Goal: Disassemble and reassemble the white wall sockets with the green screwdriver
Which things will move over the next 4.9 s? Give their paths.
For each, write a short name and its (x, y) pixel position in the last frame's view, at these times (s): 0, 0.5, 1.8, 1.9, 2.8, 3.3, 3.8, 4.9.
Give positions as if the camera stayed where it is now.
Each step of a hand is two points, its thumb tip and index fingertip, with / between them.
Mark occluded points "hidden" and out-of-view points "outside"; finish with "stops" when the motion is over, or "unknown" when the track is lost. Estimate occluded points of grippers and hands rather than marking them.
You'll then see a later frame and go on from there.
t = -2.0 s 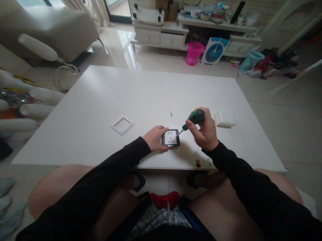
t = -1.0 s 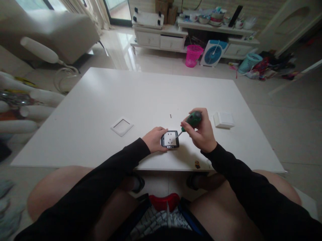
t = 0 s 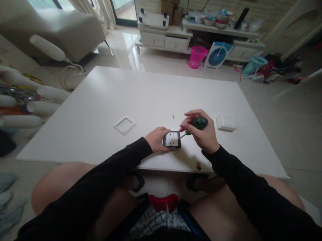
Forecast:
green screwdriver: (194, 127) (192, 128) (192, 128) (190, 128) (187, 127) (190, 125) (193, 127) (195, 129)
right hand: (181, 126)/(186, 117) (187, 124)/(194, 121) (187, 127)/(192, 120) (195, 123)/(187, 116) (184, 127)/(187, 122) (195, 121)/(185, 113) (190, 126)/(192, 116) (185, 128)/(195, 122)

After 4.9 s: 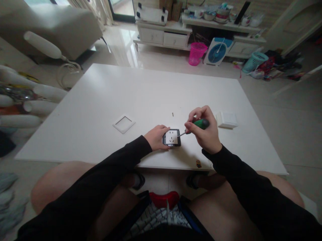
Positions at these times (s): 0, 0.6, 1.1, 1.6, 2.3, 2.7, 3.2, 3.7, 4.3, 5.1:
green screwdriver: (195, 127) (191, 126) (186, 124) (195, 124) (197, 126) (187, 125) (192, 128) (186, 124) (189, 125) (190, 124)
right hand: (185, 126)/(195, 119) (182, 125)/(195, 122) (188, 121)/(183, 116) (192, 118)/(194, 114) (188, 121)/(199, 118) (186, 128)/(180, 120) (180, 128)/(192, 126) (186, 127)/(182, 117) (183, 130)/(186, 116) (184, 128)/(191, 116)

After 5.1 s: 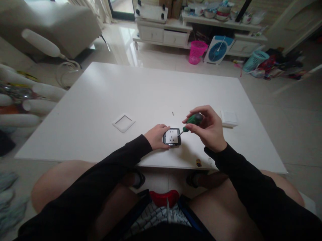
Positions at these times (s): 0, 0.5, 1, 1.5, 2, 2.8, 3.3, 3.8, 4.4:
green screwdriver: (191, 123) (189, 122) (187, 122) (190, 123) (189, 122) (189, 123) (191, 123) (208, 111) (199, 110)
right hand: (184, 127)/(192, 115) (185, 126)/(194, 118) (189, 123)/(187, 110) (184, 128)/(197, 118) (185, 125)/(193, 116) (182, 128)/(195, 120) (183, 124)/(197, 120) (208, 107)/(219, 105) (200, 111)/(210, 105)

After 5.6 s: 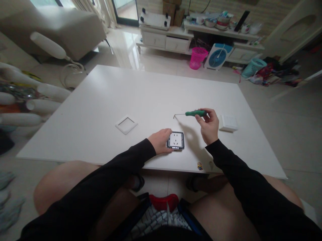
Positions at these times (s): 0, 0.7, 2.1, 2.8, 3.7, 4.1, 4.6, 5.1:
green screwdriver: (193, 113) (195, 116) (197, 117) (199, 117) (198, 117) (201, 117) (201, 117) (204, 121)
small dark screw: (174, 116) (167, 123) (167, 126) hidden hidden hidden (171, 131) (172, 137)
left hand: (173, 150)/(173, 137) (163, 127)/(164, 122) (166, 127)/(168, 129) (167, 129)/(169, 131) (167, 130)/(169, 133) (170, 131)/(172, 133) (170, 145)/(171, 130) (169, 148)/(172, 132)
right hand: (195, 115)/(201, 111) (202, 116)/(208, 110) (207, 114)/(211, 111) (209, 113)/(211, 109) (210, 112)/(211, 107) (213, 111)/(215, 106) (213, 112)/(216, 106) (217, 116)/(219, 108)

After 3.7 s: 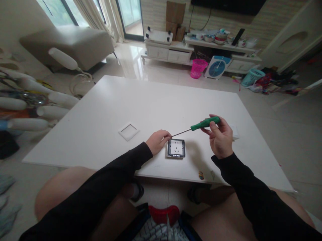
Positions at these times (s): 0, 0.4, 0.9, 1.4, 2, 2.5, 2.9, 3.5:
green screwdriver: (199, 126) (201, 126) (202, 126) (204, 130) (198, 132) (197, 132) (196, 131) (192, 128)
left hand: (168, 138)/(171, 140) (172, 139)/(173, 141) (171, 153)/(172, 138) (170, 156)/(174, 140) stops
right hand: (210, 121)/(211, 116) (213, 121)/(215, 115) (213, 122)/(215, 116) (216, 125)/(218, 117) (206, 131)/(210, 122) (204, 129)/(208, 121) (200, 130)/(204, 121) (194, 127)/(197, 118)

